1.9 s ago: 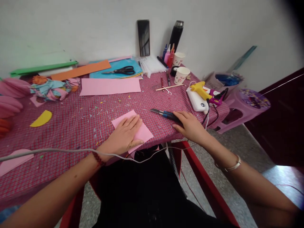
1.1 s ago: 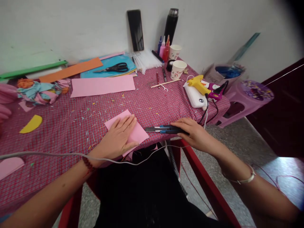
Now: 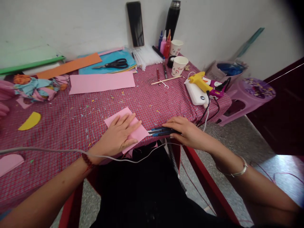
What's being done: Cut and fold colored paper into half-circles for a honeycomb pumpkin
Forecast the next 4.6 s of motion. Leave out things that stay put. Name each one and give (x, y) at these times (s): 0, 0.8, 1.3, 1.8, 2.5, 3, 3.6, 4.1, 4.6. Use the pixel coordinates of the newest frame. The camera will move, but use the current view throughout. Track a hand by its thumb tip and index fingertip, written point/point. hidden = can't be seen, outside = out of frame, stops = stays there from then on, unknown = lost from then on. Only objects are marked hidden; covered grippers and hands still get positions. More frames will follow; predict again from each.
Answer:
blue and black utility knife: (161, 132) (163, 133) (154, 136) (150, 139) (157, 142) (159, 140) (149, 142) (167, 113) (164, 113)
left hand: (138, 141)/(141, 123) (137, 135)/(142, 123) (138, 136)/(142, 123) (138, 135)/(141, 122) (137, 136)/(141, 122) (137, 136)/(137, 119) (137, 136)/(137, 119) (134, 139)/(136, 119) (124, 145)/(130, 137)
right hand: (171, 134)/(161, 127) (171, 135)/(160, 132) (161, 137)/(151, 134) (159, 140)/(148, 137) (167, 144)/(155, 140) (169, 142)/(158, 136) (156, 145)/(146, 139) (171, 120)/(165, 112) (170, 119)/(164, 111)

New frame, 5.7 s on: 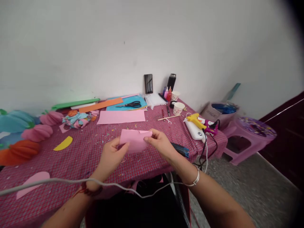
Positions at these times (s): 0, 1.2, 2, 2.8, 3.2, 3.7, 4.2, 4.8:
folded pink paper: (135, 140) (134, 162) (135, 158) (135, 159) (135, 159) (135, 159) stops
left hand: (129, 144)/(130, 141) (126, 175)/(127, 171) (125, 162)/(126, 152) (126, 163)/(130, 160) (126, 164)/(130, 160) (128, 166)/(133, 165) (124, 172)/(138, 169) (122, 189)/(129, 176)
right hand: (144, 139)/(147, 140) (145, 167)/(144, 169) (144, 157)/(144, 151) (145, 158)/(142, 161) (145, 158)/(142, 161) (145, 158)/(143, 162) (145, 157)/(144, 161) (143, 160)/(141, 158)

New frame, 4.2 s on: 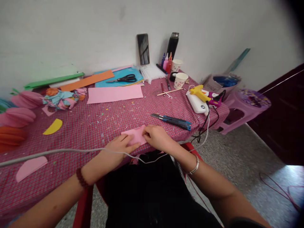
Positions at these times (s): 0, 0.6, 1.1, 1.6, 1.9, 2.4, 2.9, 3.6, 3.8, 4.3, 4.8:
blue and black utility knife: (173, 121) (173, 121) (173, 121) (169, 119) (166, 124) (167, 136) (161, 139) (165, 144) (161, 145) (162, 147) (157, 146)
folded pink paper: (135, 136) (133, 137) (137, 136) (141, 135) (140, 136) (139, 137) (141, 137) (142, 139) (142, 139) (138, 137) (137, 137)
left hand: (126, 149)/(140, 145) (125, 163)/(131, 152) (132, 138)/(135, 132) (136, 139)/(140, 139) (139, 137)/(143, 136) (140, 135)/(143, 135) (144, 141)/(149, 127) (142, 139)/(149, 129) (142, 139)/(149, 129) (141, 134)/(145, 125) (140, 131)/(145, 122)
right hand: (146, 134)/(145, 138) (144, 137)/(142, 135) (144, 140)/(141, 140) (168, 124)/(165, 117) (171, 128)/(167, 122) (172, 139)/(166, 132) (167, 144)/(160, 137) (170, 150)/(164, 142) (166, 149)/(161, 142) (167, 154)/(162, 144) (161, 152)/(156, 143)

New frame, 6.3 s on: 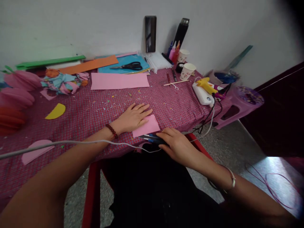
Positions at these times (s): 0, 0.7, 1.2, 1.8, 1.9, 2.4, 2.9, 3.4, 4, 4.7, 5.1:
blue and black utility knife: (156, 139) (178, 109) (177, 110) (189, 105) stops
folded pink paper: (145, 126) (144, 125) (144, 126) (87, 107) (86, 108) (83, 110) stops
long pink paper strip: (120, 81) (120, 81) (120, 81) (120, 81) (120, 81) (123, 79) (128, 104) (141, 127) (154, 122) (155, 110) (155, 111)
left hand: (147, 121)/(152, 111) (143, 122)/(146, 105) (144, 131)/(141, 119) (88, 103)/(90, 105) (87, 101)/(86, 99) (118, 86)/(121, 87) (133, 111)/(133, 112) (136, 142)/(141, 136) (146, 149)/(153, 147) (157, 97)/(151, 99) (151, 102)/(148, 104)
right hand: (159, 144)/(154, 136) (181, 113)/(179, 108) (179, 112)/(176, 105) (169, 114)/(163, 108) (165, 114)/(159, 109) (174, 112)/(171, 103) (183, 106)/(180, 100) (159, 129)/(152, 128) (158, 134)/(149, 129) (164, 119)/(163, 114) (168, 119)/(161, 117)

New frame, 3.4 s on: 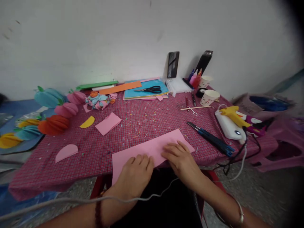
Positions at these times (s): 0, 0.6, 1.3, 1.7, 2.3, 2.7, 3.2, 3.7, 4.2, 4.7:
long pink paper strip: (151, 151) (166, 151) (173, 139) (173, 135) (175, 128) (175, 127) (175, 127) (173, 130) (170, 129) (169, 136)
left hand: (142, 167)/(149, 160) (151, 179)/(159, 179) (171, 124)/(165, 125) (166, 125)/(162, 127) (168, 122)/(165, 124) (170, 121)/(165, 123) (170, 121)/(166, 122) (170, 120)/(167, 121) stops
right hand: (169, 158)/(162, 155) (168, 164)/(158, 155) (176, 147)/(176, 142) (181, 150)/(174, 145) (181, 148)/(173, 141) (182, 147)/(173, 139) (182, 146)/(173, 139) (182, 144)/(176, 140) (162, 161)/(156, 136) (168, 184)/(156, 165)

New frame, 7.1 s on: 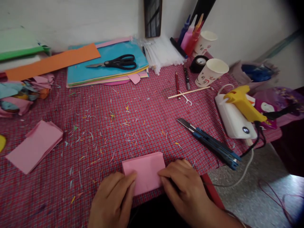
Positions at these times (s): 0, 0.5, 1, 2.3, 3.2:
long pink paper strip: (145, 173) (145, 172) (144, 172) (151, 172) (152, 172)
left hand: (130, 183)/(136, 175) (129, 186)/(136, 175) (128, 190)/(136, 176) (134, 179)/(154, 170) (150, 178)/(153, 165)
right hand: (163, 175)/(159, 179) (163, 175)/(158, 178) (162, 175)/(158, 177) (171, 178)/(161, 169) (172, 183)/(161, 175)

